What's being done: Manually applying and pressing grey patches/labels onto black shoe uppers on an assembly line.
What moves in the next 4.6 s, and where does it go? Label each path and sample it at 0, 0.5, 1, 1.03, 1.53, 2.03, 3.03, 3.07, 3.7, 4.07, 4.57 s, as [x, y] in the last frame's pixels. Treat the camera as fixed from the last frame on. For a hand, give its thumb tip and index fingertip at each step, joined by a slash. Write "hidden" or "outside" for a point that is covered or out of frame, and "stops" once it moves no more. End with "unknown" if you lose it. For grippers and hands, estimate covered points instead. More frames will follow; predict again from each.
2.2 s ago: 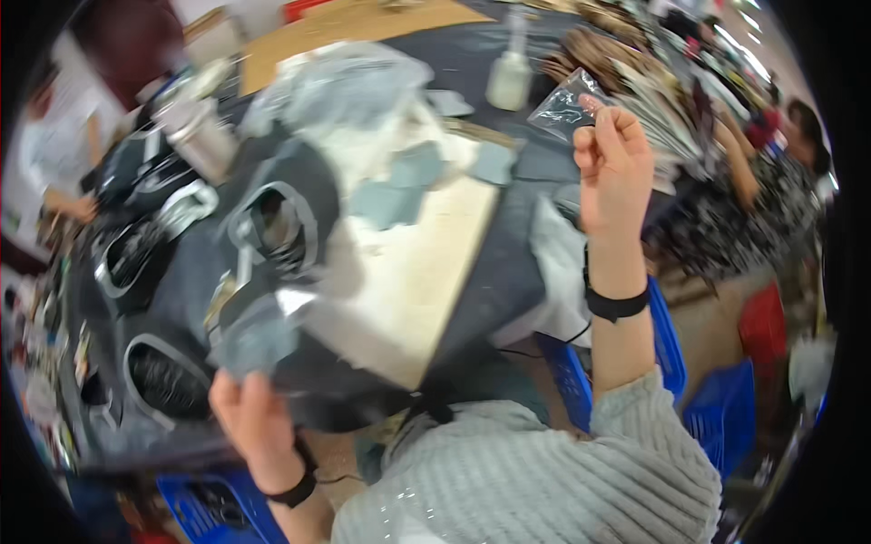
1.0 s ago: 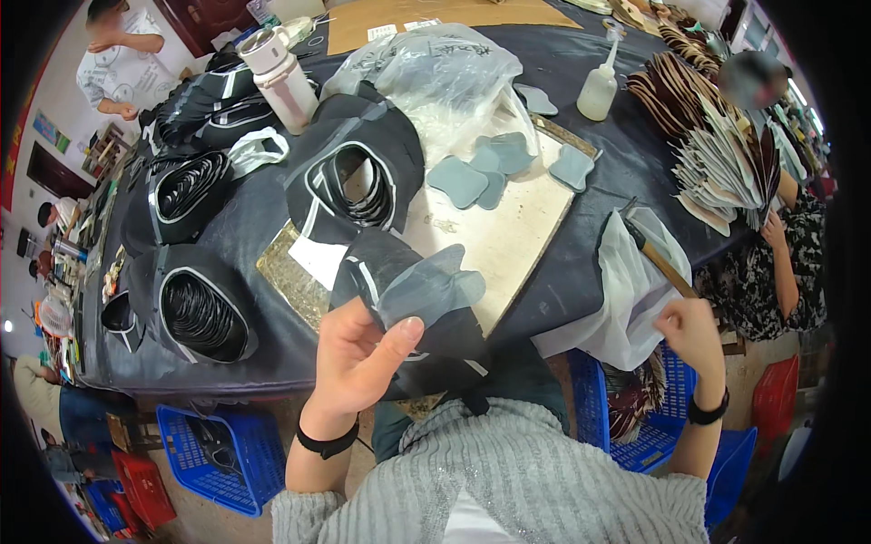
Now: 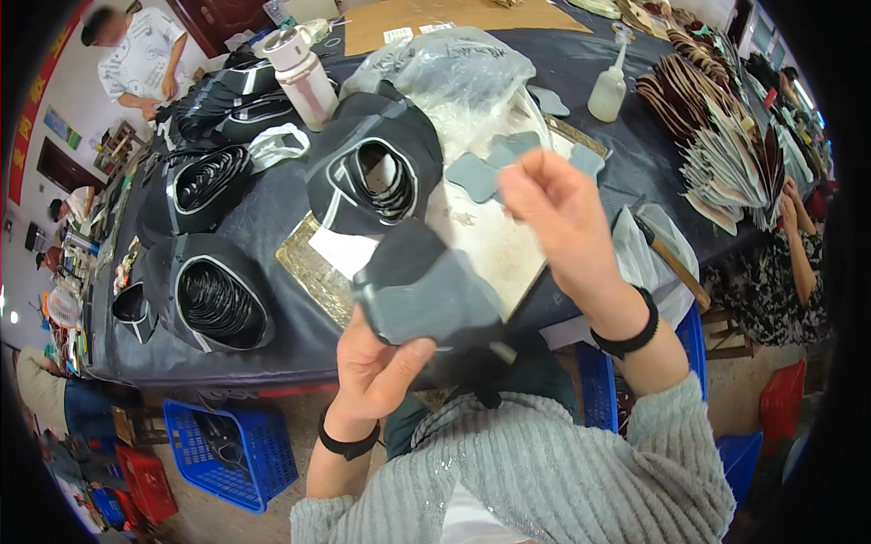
grey patch: [433, 302] [416, 302] [434, 320] [435, 322] [449, 337] [411, 320] [410, 306] [408, 307] [468, 302] hidden hidden
black shoe upper: [422, 288] [396, 295] [393, 302] [393, 303] [397, 313] [383, 307] [401, 290] [396, 290] [355, 245] [232, 297] [217, 306]
large nested stack of black shoe uppers: [211, 292] [211, 292] [211, 292] [211, 292] [211, 292] [211, 292] [211, 292] [211, 292] [211, 292] [211, 292] [231, 291]
left hand: [430, 348]/[436, 313] [378, 299]/[399, 275] [392, 324]/[407, 296] [395, 325]/[408, 297] [419, 355]/[417, 308] [369, 340]/[374, 288] [366, 301]/[387, 264] [364, 299]/[384, 265] [306, 311]/[334, 279] [196, 341]/[203, 310] [183, 303]/[183, 300]
right hand: [491, 198]/[501, 189] [454, 296]/[458, 304] [454, 295]/[460, 294] [450, 295]/[458, 296] [444, 306]/[459, 307] [453, 310]/[465, 307] [446, 285]/[426, 303] [443, 284]/[422, 301] [457, 309]/[381, 215] [309, 253]/[256, 240] [269, 303]/[273, 271]

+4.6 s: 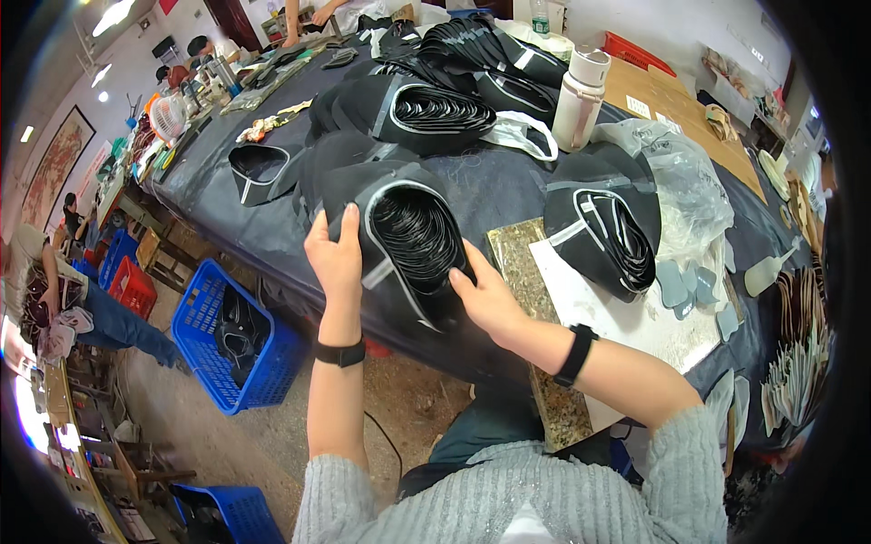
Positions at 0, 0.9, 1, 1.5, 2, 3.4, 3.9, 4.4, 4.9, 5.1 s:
large nested stack of black shoe uppers: [395, 228] [387, 232] [403, 227] [403, 229] [390, 220] [383, 214] [383, 214] [383, 214] [391, 216] [381, 217]
small bunch of black shoe uppers: hidden hidden hidden hidden hidden [476, 235] [505, 221] [555, 205] [565, 207] [534, 167]
left hand: [352, 210]/[349, 206] [352, 203]/[336, 197] [358, 205]/[341, 196] [400, 210]/[376, 179] [367, 181]/[360, 168] [263, 185]/[259, 178] [366, 210]/[350, 173] [426, 271]/[415, 223] [380, 199]/[386, 184] [327, 172]/[305, 154]
right hand: [451, 273]/[462, 242] [456, 255]/[465, 236] [451, 257]/[460, 237] [455, 260]/[471, 241] [426, 295]/[436, 237] [478, 272]/[473, 265] [522, 216]/[510, 206] [596, 151]/[572, 151] [588, 181]/[571, 164] [554, 123]/[539, 112]

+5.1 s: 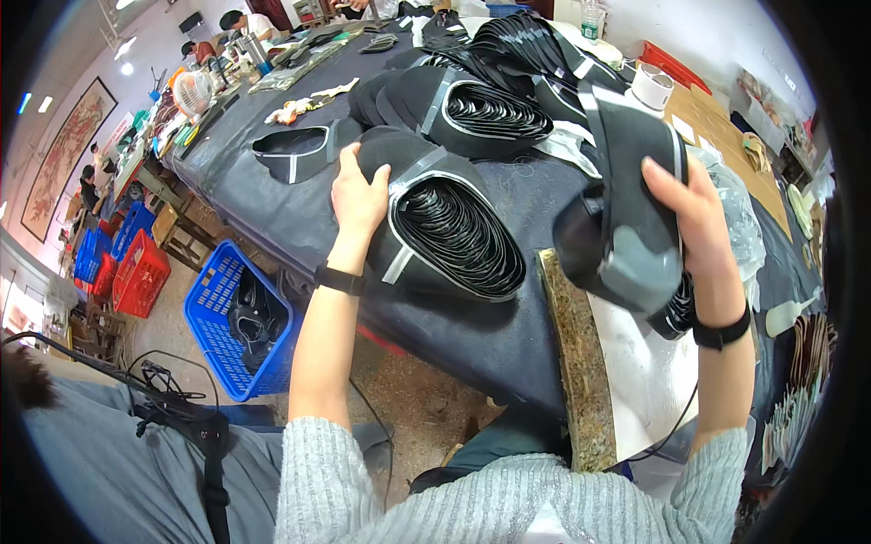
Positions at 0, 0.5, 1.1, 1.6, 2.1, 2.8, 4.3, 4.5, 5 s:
large nested stack of black shoe uppers: [438, 220] [416, 211] [443, 233] [443, 233] [443, 233] [443, 233] [437, 215] [432, 216] [402, 200]
small bunch of black shoe uppers: [623, 204] [495, 223] [587, 265] [681, 298] [553, 245] [567, 292] [684, 152] [673, 168] [682, 158]
black shoe upper: hidden hidden [493, 177] [517, 245] [424, 430] [347, 323] [414, 175] hidden hidden
left hand: [384, 165]/[361, 143] [391, 183]/[370, 157] [454, 218]/[435, 166] [491, 251]/[499, 245] [381, 412]/[380, 393] [292, 289]/[308, 275] [373, 174]/[371, 172] [388, 184]/[352, 163] [427, 295]/[442, 262]
right hand: [654, 165]/[633, 145] [544, 317]/[510, 284] [630, 257]/[593, 213] [728, 249]/[688, 186] [516, 336]/[497, 303] [545, 280]/[516, 271] [724, 67]/[679, 55] [710, 81]/[661, 71] [678, 67]/[632, 72]

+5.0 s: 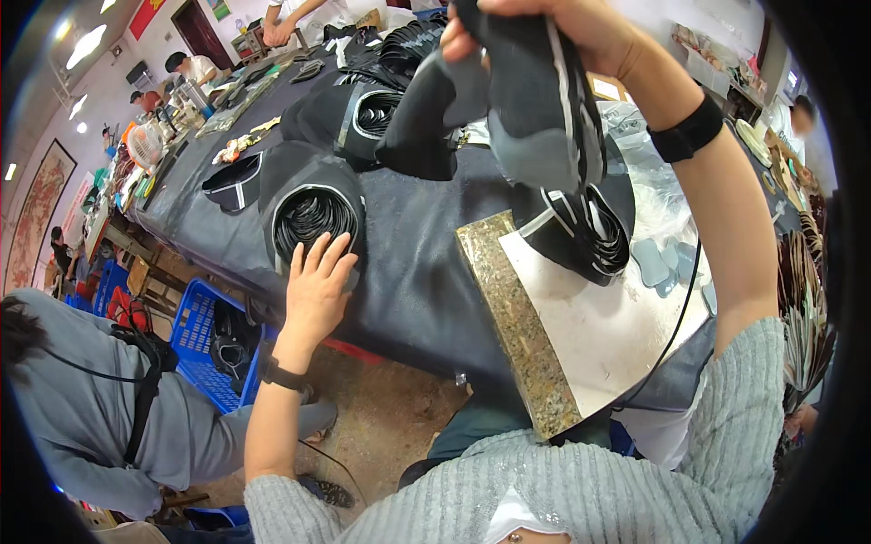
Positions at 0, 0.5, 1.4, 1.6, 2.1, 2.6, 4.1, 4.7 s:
small bunch of black shoe uppers: [517, 102] [529, 284] [568, 191] [529, 212] [475, 232] [453, 248] [520, 244] [520, 244]
black shoe upper: hidden [437, 290] [440, 222] [439, 242] [446, 296] hidden hidden hidden
black shoe upper: hidden hidden hidden hidden hidden hidden [595, 207] [526, 144]
left hand: [353, 294]/[357, 261] [422, 220]/[408, 212] [469, 264]/[470, 255] [517, 309]/[519, 284] [420, 182]/[439, 180] [393, 212]/[407, 211] [582, 290]/[592, 271] [476, 110]/[473, 95]
right hand: [481, 23]/[450, 47] [510, 279]/[486, 279] [514, 144]/[498, 151] [492, 208]/[475, 194] [480, 291]/[483, 276] [496, 351]/[498, 309] [683, 306]/[671, 289] [712, 242]/[706, 248]

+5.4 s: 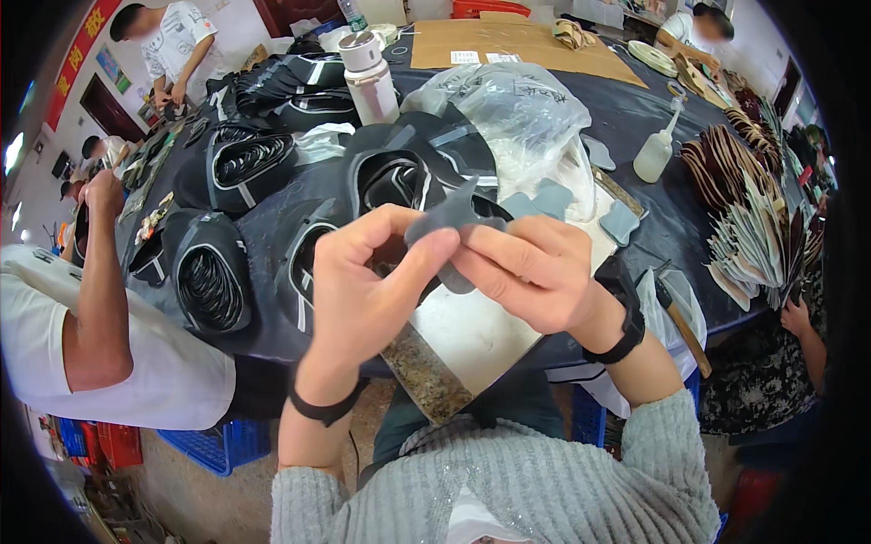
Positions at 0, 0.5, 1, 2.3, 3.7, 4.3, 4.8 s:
black shoe upper: [401, 190] [399, 226] [369, 230] [358, 219] [364, 251] [382, 249] [427, 283]
grey patch: [446, 231] [518, 183] [458, 247] [427, 263] [443, 248] [433, 225] [450, 251]
left hand: [441, 235]/[440, 235] [406, 276]/[381, 204] [406, 285]/[416, 243] [387, 306]/[398, 248] [428, 277]/[436, 262] [406, 260]/[418, 235] [430, 272]/[439, 253]
right hand: [497, 268]/[470, 250] [530, 198]/[520, 186] [451, 253]/[461, 250] [420, 273]/[434, 272] [463, 262]/[447, 242] [630, 226]/[636, 212] [466, 246]/[455, 234]

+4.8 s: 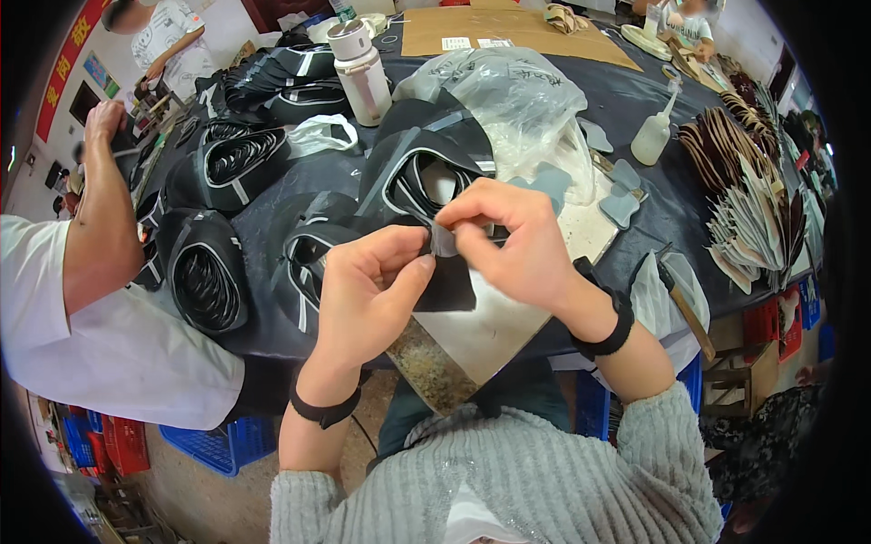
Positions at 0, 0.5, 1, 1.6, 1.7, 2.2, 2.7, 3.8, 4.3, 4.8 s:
black shoe upper: [422, 272] [355, 231] [392, 266] [401, 189] [360, 222] [408, 209] [403, 213] [412, 215] [418, 222] [430, 248]
grey patch: [444, 238] [423, 207] [433, 222] [425, 218] [344, 202] [406, 203] [468, 283] [446, 279] [440, 294] [444, 322]
clear backing film: hidden hidden hidden [640, 175] [713, 205] hidden hidden hidden hidden hidden
left hand: [424, 260]/[433, 241] [416, 241]/[425, 221] [414, 230]/[412, 244] [383, 240]/[386, 241] [307, 248]/[305, 230] [362, 228]/[362, 219] [439, 301]/[446, 282] [414, 302]/[422, 267] [405, 287]/[415, 268] [404, 321]/[416, 272]
right hand: [460, 232]/[448, 220] [430, 226]/[447, 210] [469, 202]/[474, 197] [674, 189]/[668, 196] [728, 225]/[722, 228] [624, 351]/[625, 347] [674, 349]/[677, 350] [484, 280]/[484, 277] [481, 279]/[478, 287] [497, 311]/[503, 243]

